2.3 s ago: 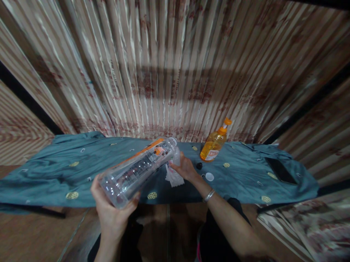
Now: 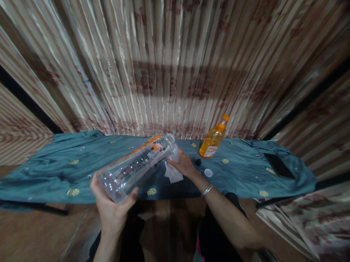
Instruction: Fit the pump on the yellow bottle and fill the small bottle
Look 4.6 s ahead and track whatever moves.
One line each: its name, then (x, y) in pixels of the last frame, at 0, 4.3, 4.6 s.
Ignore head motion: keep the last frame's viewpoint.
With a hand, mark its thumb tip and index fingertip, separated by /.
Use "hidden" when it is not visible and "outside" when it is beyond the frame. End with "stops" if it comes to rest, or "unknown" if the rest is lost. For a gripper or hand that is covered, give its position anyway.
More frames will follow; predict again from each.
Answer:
right hand: (168, 161)/(172, 152) (168, 157)/(171, 145) (168, 158)/(171, 145)

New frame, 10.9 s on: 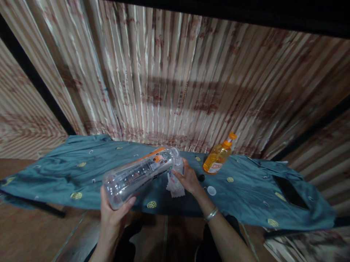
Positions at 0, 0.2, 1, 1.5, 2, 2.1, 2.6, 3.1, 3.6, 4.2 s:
left hand: (135, 192)/(117, 176) (136, 192)/(118, 175) (136, 190)/(117, 171) (137, 190)/(120, 168) (138, 190)/(122, 169) (138, 190)/(122, 169) (138, 191)/(119, 168) (137, 191)/(120, 169) (137, 190)/(122, 171) (137, 191)/(119, 171)

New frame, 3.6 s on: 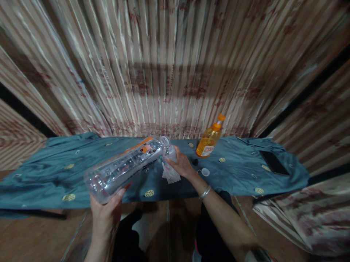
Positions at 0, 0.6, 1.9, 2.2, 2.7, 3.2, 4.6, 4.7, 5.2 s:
left hand: (127, 183)/(110, 167) (128, 184)/(106, 167) (128, 185)/(105, 166) (129, 185)/(106, 166) (128, 186)/(104, 168) (127, 187)/(103, 169) (128, 187)/(93, 170) stops

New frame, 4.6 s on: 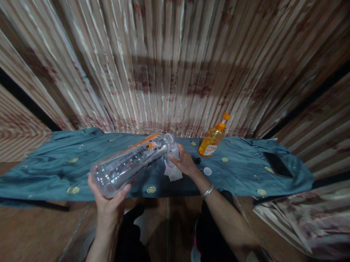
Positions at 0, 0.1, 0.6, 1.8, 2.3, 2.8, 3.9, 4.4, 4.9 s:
large clear plastic bottle with orange label: (132, 164) (132, 165) (132, 165) (131, 165) (134, 163) hidden (138, 160) stops

